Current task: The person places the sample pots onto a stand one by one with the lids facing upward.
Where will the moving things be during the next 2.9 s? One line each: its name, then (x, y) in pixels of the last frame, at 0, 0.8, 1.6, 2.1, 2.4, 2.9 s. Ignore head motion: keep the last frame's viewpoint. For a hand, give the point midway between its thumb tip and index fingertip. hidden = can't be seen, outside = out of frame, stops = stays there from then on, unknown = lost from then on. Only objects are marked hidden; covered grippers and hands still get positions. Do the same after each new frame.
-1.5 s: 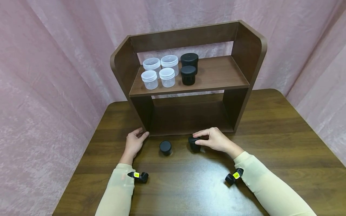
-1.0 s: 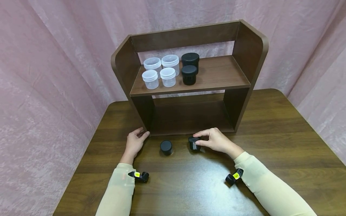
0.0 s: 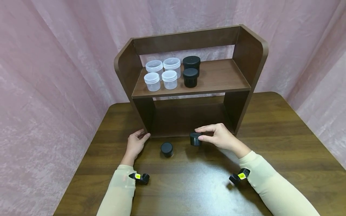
small black lidded pot: (196, 139) (214, 102) (214, 81) (212, 75) (210, 73) (209, 70)
right hand: (196, 135) (216, 100) (214, 78) (210, 72) (210, 70) (208, 67)

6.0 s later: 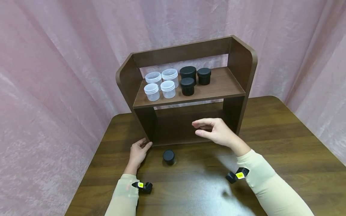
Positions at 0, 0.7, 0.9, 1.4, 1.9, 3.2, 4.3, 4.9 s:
small black lidded pot: (169, 157) (169, 157) (169, 157) (169, 157) (173, 157) (191, 153) (191, 153) (192, 149)
right hand: (193, 128) (170, 148) (167, 151) (165, 156) (169, 156) (188, 153) (188, 148) (189, 144)

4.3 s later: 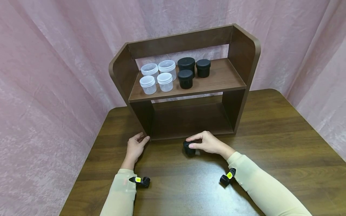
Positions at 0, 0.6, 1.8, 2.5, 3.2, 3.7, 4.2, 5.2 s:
small black lidded pot: (189, 148) (190, 145) (202, 125) (212, 110) (214, 85) (209, 78) (207, 79) (204, 77)
right hand: (186, 143) (187, 140) (200, 118) (212, 103) (215, 78) (208, 72) (206, 74) (203, 73)

